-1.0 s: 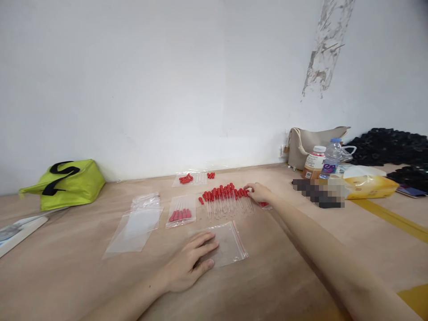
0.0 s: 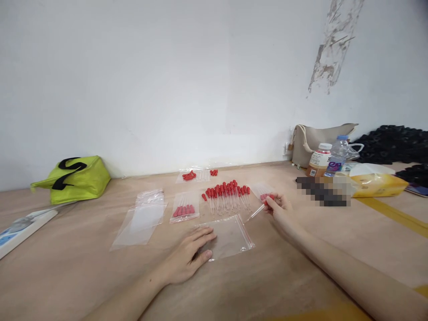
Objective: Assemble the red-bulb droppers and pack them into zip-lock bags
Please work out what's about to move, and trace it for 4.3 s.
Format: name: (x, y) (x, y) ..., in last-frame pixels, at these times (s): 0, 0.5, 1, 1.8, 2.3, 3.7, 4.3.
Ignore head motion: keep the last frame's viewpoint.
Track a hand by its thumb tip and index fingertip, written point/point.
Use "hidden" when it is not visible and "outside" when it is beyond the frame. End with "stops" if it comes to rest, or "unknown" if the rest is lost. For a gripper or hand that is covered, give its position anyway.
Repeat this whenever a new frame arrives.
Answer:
red-bulb dropper: (259, 210) (242, 230) (233, 238) (234, 244) stops
red-bulb dropper: hidden hidden (251, 198) (249, 196) hidden (263, 212) (235, 233)
right hand: (266, 197)/(271, 197) (252, 224)/(255, 219) (245, 236)/(248, 228) (247, 194)/(250, 188) unknown

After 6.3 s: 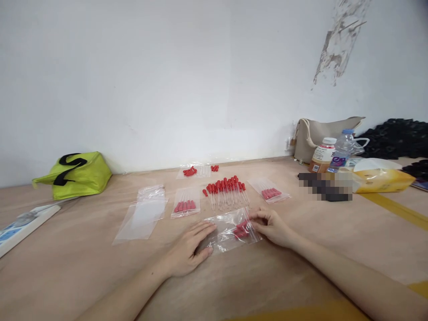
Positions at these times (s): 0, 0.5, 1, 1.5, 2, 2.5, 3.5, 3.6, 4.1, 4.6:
red-bulb dropper: hidden (245, 194) (245, 193) (260, 198) (262, 207) (236, 224) (228, 226) stops
red-bulb dropper: hidden hidden hidden hidden hidden (243, 192) (246, 192) (251, 190) (259, 206) (243, 219)
left hand: (211, 249)/(218, 227) (211, 249)/(219, 228) (211, 249)/(221, 234) (211, 249)/(221, 234) (211, 248)/(221, 234) (211, 248)/(218, 227) (210, 250)/(221, 235) (210, 250)/(220, 235) (210, 248)/(221, 233) (211, 248)/(221, 229)
right hand: (249, 223)/(246, 221) (246, 219)/(245, 220) (242, 190)/(247, 183) (259, 191)/(264, 178) (264, 199)/(268, 197) (244, 219)/(247, 219) (243, 189)/(245, 188) (249, 187)/(248, 183) (259, 203)/(267, 194) (251, 215)/(251, 213)

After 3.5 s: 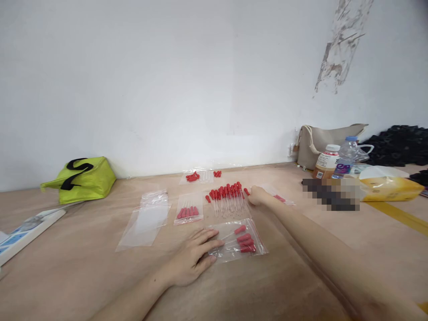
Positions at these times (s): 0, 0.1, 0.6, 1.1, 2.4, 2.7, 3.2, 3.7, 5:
clear zip-lock bag: (237, 240) (237, 241) (236, 241) (235, 242) (238, 244) (238, 242) (276, 191) (272, 196) (272, 196)
clear zip-lock bag: hidden hidden hidden hidden hidden hidden (146, 218) (146, 220) (222, 243)
red-bulb dropper: (249, 199) (255, 197) (263, 214) (248, 227) (234, 233) hidden hidden hidden hidden
red-bulb dropper: hidden hidden hidden hidden hidden hidden hidden (245, 200) (249, 188)
left hand: (214, 259)/(225, 244) (214, 259)/(225, 244) (214, 258)/(225, 242) (215, 257)/(225, 237) (216, 260)/(227, 239) (216, 259)/(226, 236) (166, 215)/(164, 215) (158, 218)/(155, 225) (216, 260)/(225, 243)
right hand: (247, 196)/(248, 194) (252, 194)/(252, 190) (263, 211)/(271, 202) (255, 224)/(255, 221) (252, 222)/(254, 224) (251, 224)/(251, 227) (286, 183)/(291, 187) (280, 196)/(291, 193) (250, 177)/(251, 176)

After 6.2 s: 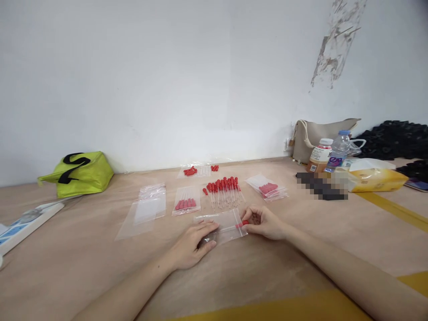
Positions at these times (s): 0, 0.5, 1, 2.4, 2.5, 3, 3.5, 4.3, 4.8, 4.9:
red-bulb dropper: hidden hidden hidden (257, 206) (259, 206) (250, 213) (234, 227) (229, 229) stops
red-bulb dropper: hidden hidden hidden hidden hidden hidden (244, 193) (243, 193) (257, 202) (256, 204)
left hand: (215, 243)/(222, 225) (208, 245)/(216, 228) (207, 238)/(209, 236) (206, 238)/(216, 233) (206, 238)/(216, 233) (205, 236)/(215, 234) (208, 238)/(215, 228) (211, 238)/(219, 231) stops
right hand: (244, 229)/(248, 222) (243, 226)/(244, 223) (248, 207)/(248, 207) (258, 204)/(266, 187) (257, 204)/(265, 189) (255, 205)/(257, 204) (244, 229)/(245, 227) (244, 194)/(242, 193) (255, 197)/(261, 182) (256, 200)/(263, 188)

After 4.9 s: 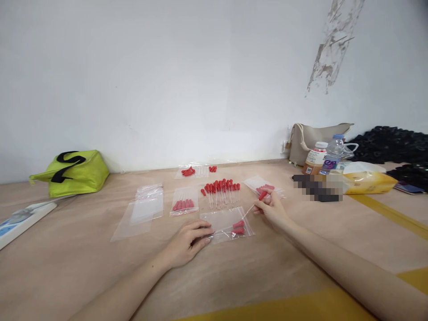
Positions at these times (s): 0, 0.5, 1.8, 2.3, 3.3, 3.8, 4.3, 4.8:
red-bulb dropper: (254, 205) (251, 209) (224, 226) stops
red-bulb dropper: hidden (239, 195) (239, 195) (239, 201) (236, 217) (223, 222) stops
right hand: (254, 201)/(260, 189) (255, 201)/(260, 197) (244, 196)/(245, 196) unknown

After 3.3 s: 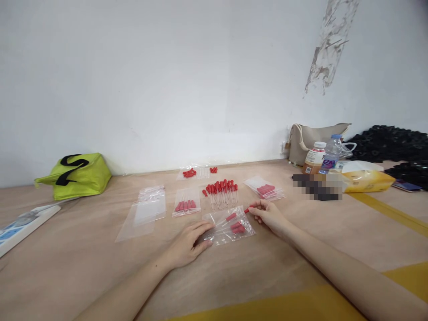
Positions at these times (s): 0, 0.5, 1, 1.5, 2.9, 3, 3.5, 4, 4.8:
clear zip-lock bag: (228, 226) (228, 226) (229, 226) (229, 226) (229, 225) (229, 224) (227, 224) (229, 224) (257, 187)
red-bulb dropper: (238, 217) (226, 221) (226, 222) (226, 222) (226, 222) (226, 222) hidden hidden hidden
red-bulb dropper: hidden (237, 195) (237, 195) hidden (243, 210) (238, 212) (228, 219) hidden hidden
right hand: (247, 210)/(250, 209) (240, 218)/(237, 223) (244, 193)/(243, 193) unknown

